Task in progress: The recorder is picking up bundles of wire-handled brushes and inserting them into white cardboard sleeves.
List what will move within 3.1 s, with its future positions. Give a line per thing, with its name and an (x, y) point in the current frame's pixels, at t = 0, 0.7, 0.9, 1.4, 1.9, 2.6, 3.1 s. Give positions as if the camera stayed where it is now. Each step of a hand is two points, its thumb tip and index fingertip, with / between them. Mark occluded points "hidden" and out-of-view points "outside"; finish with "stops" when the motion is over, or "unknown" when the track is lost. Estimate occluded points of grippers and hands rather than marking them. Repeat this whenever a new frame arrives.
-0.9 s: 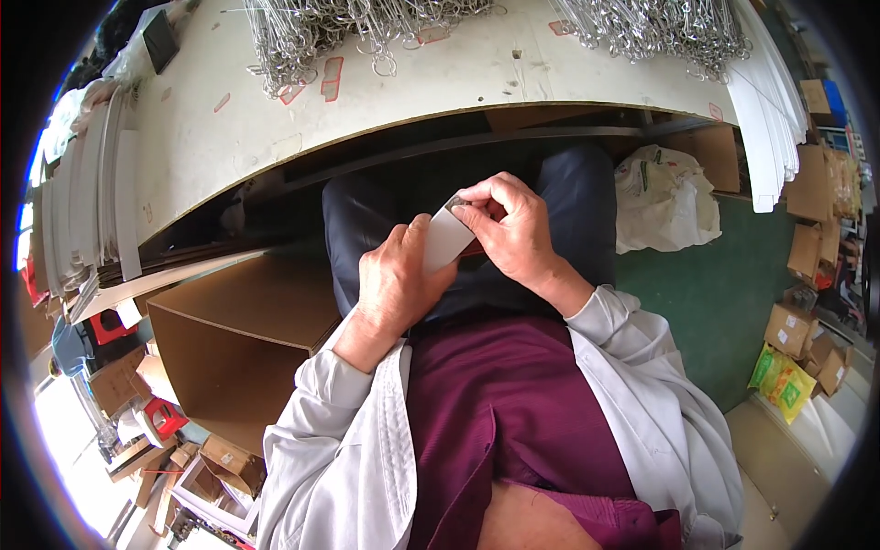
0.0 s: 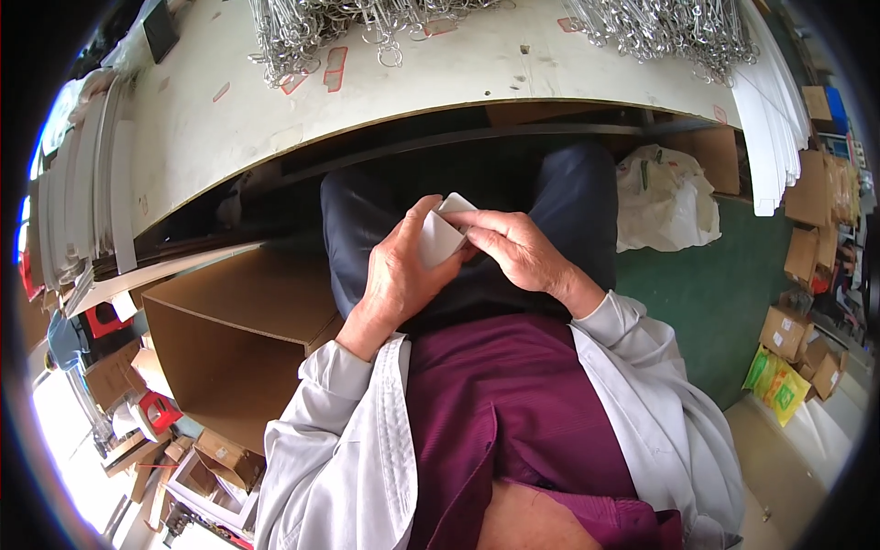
white cardboard sleeve: (440, 239) (438, 241) (438, 242) (442, 243) (441, 242) (397, 265) (147, 208)
left hand: (462, 250)/(437, 198) (457, 250)/(429, 203) (458, 249)/(429, 206) (458, 252)/(432, 220) (455, 253)/(428, 215) (402, 276)/(393, 250) (149, 219)/(141, 211)
right hand: (465, 230)/(443, 215) (453, 227)/(449, 218) (448, 227)/(447, 222) (454, 219)/(458, 225) (448, 238)/(447, 218) (455, 185)/(446, 163) (484, 71)/(484, 66)

